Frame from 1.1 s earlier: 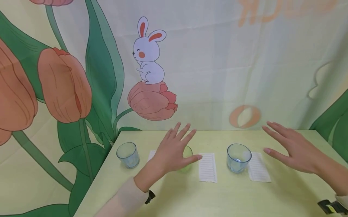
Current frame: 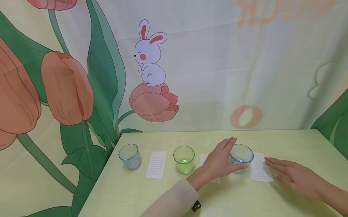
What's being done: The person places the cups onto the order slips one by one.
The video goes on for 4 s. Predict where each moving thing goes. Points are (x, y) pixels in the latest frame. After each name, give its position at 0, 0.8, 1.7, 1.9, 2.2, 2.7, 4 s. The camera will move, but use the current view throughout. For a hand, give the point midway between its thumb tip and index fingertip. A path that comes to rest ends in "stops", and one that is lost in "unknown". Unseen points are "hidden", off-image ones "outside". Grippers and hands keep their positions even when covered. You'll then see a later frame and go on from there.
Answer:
large blue transparent cup: (241, 158) (241, 158) (241, 158) (241, 158) (241, 159) (240, 159) (254, 151)
left hand: (235, 148) (239, 148) (238, 150) (238, 150) (238, 150) (237, 151) (249, 143)
right hand: (260, 164) (262, 176) (262, 179) stops

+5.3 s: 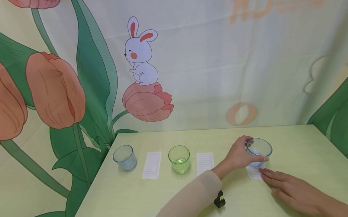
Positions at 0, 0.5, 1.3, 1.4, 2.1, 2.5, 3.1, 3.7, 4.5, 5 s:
left hand: (252, 145) (253, 146) (252, 146) (252, 146) (252, 146) (249, 143) (220, 136) (182, 137) (179, 151) (180, 151)
right hand: (258, 177) (258, 177) (258, 177) (258, 177) (256, 175) (252, 177) (231, 173) (215, 169) (210, 181) (210, 184)

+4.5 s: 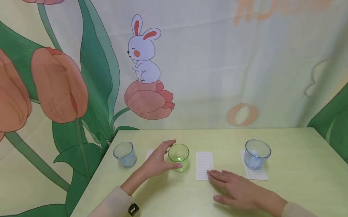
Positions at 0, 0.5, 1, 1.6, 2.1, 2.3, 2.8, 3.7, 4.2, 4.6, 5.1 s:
green transparent cup: (178, 157) (178, 157) (178, 157) (179, 157) (179, 157) (179, 157) (180, 155) (203, 152) (205, 155) stops
left hand: (179, 149) (179, 149) (179, 150) (179, 150) (179, 150) (179, 150) (180, 148) (201, 145) (203, 147) stops

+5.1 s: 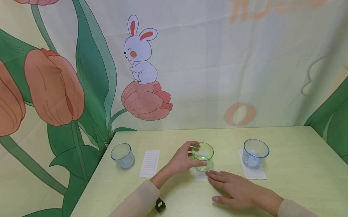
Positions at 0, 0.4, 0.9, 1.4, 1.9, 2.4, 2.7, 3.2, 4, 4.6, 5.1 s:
left hand: (200, 149) (200, 148) (200, 148) (200, 149) (200, 148) (193, 144) (180, 138) (151, 130) (124, 143) (127, 148) (127, 148)

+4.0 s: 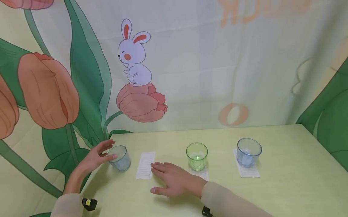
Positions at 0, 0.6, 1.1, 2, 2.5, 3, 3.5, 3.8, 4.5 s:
small blue-gray transparent cup: (119, 158) (119, 158) (119, 158) (119, 157) (123, 156) (140, 149) (141, 153) (142, 154) (142, 156)
left hand: (120, 145) (123, 149) (123, 150) (124, 151) (128, 148) (144, 144) (146, 147) stops
right hand: (154, 173) (150, 180) (150, 181) unknown

